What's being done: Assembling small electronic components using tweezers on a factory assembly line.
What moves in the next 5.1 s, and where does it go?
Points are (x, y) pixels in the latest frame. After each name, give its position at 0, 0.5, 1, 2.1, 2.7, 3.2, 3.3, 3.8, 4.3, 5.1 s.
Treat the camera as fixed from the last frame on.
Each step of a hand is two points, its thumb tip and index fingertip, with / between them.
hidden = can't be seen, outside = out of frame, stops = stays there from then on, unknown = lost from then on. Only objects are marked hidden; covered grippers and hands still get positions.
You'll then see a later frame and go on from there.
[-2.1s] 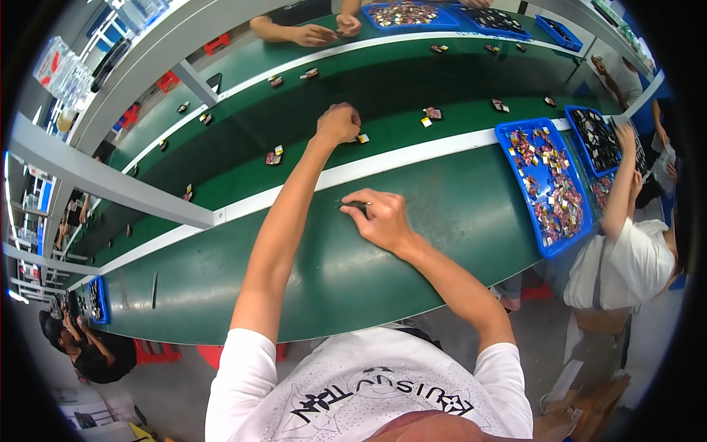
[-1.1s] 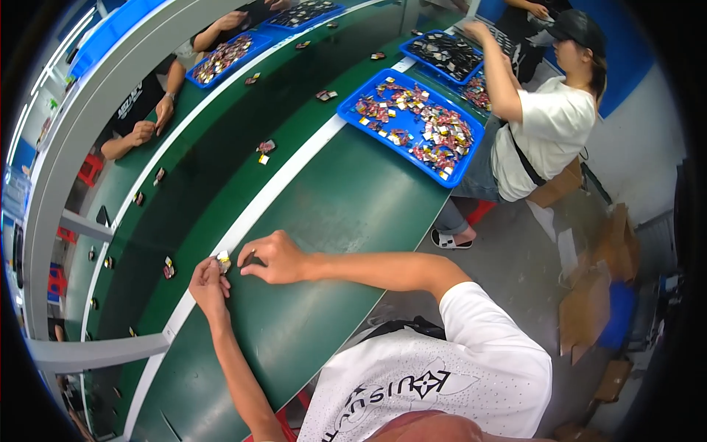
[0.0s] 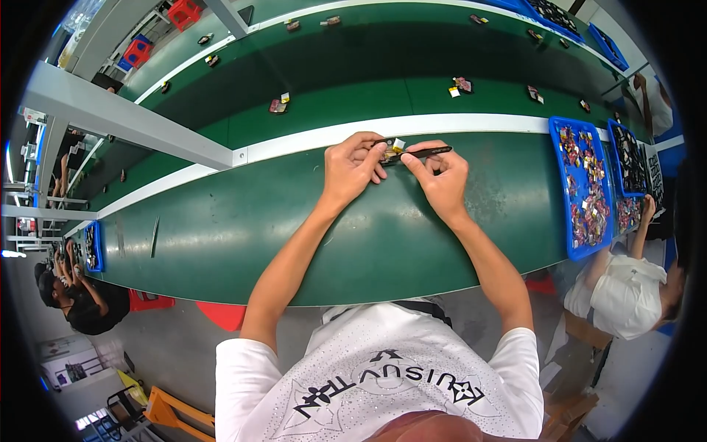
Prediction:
black tweezers: (418, 154) (422, 151) (423, 151) (424, 162) (421, 159) (421, 165) (422, 167) (419, 178) (420, 174) (424, 157)
small electronic module with battery: (392, 150) (395, 152) (393, 152) hidden (393, 153) (397, 155) (399, 155) (409, 151) (418, 153) (296, 106)
right hand: (407, 155)/(412, 151) (412, 155)/(413, 149) (412, 155)/(413, 149) (407, 162)/(411, 161) (408, 161)/(414, 157) (407, 166)/(411, 161) (408, 167)/(412, 163) (410, 169)/(409, 171) (415, 167)/(412, 168) (415, 157)/(420, 154)

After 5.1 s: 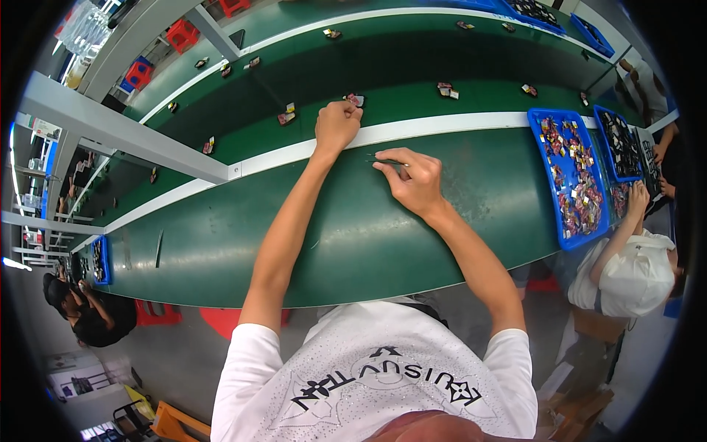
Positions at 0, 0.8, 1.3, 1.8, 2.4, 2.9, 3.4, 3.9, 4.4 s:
black tweezers: (389, 162) (388, 165) (386, 164) (403, 150) (406, 155) (414, 153) (418, 154) (422, 152) (424, 161)
small electronic module with battery: (353, 101) (342, 103) (334, 99) (347, 159) (359, 159) (373, 159) (380, 160) (391, 154) (400, 155)
left hand: (356, 109)/(353, 112) (341, 100)/(331, 114) (332, 97)/(327, 103) (354, 156)/(356, 157) (366, 160)/(365, 157) (373, 160)/(373, 154) (375, 155)/(375, 154) (376, 156)/(385, 150) (382, 157)/(394, 153)
right hand: (381, 163)/(384, 160) (381, 165)/(384, 163) (377, 168)/(381, 164) (391, 154)/(396, 150) (393, 162)/(399, 158) (400, 161)/(401, 155) (403, 162)/(405, 155) (407, 159)/(410, 153) (408, 166)/(411, 162)

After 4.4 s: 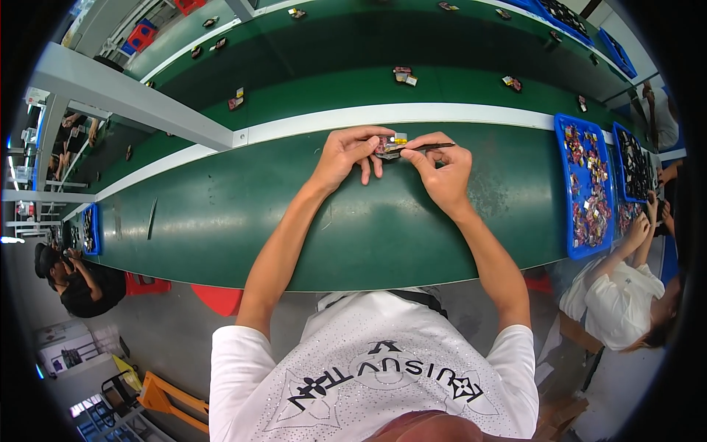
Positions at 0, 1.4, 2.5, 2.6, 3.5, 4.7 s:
small electronic module with battery: (390, 145) (425, 136) (430, 135) (430, 135) (308, 77) (272, 78)
left hand: (378, 138)/(392, 134) (389, 138)/(401, 130) (401, 145)/(402, 130) (401, 146)/(402, 130) (292, 79)/(285, 77) (349, 85)/(347, 84)
right hand: (405, 150)/(410, 146) (418, 151)/(424, 145) (418, 155)/(419, 156) (418, 155)/(419, 156) (415, 147)/(422, 142) (423, 148)/(429, 142)

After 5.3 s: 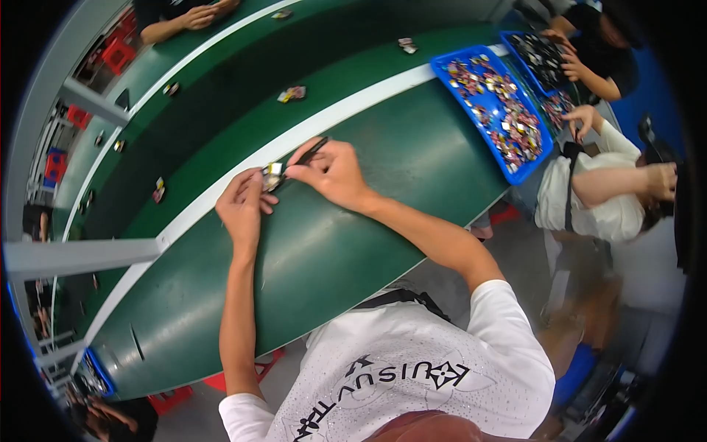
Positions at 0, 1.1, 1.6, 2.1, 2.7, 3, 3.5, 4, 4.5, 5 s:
black tweezers: (306, 157) (312, 158) (314, 157) (316, 163) (316, 165) (317, 161) (315, 169) (311, 183) (306, 175) (301, 167)
small electronic module with battery: (272, 176) (258, 184) (263, 182) (264, 185) (266, 182) (268, 180) (274, 179) (280, 175) (281, 175) (172, 181)
left hand: (259, 173)/(263, 168) (276, 171)/(277, 162) (278, 172)/(278, 161) (274, 172)/(282, 165) (273, 172)/(280, 162) (273, 172)/(280, 162) (276, 172)/(282, 162) (284, 174)/(282, 163) (281, 172)/(277, 164) (165, 178)/(158, 180)
right hand: (292, 172)/(295, 166) (301, 166)/(302, 161) (303, 168)/(303, 161) (302, 172)/(304, 168) (302, 174)/(304, 168) (302, 171)/(305, 164) (301, 177)/(302, 172) (300, 183)/(299, 182) (298, 180)/(295, 177) (295, 172)/(294, 164)

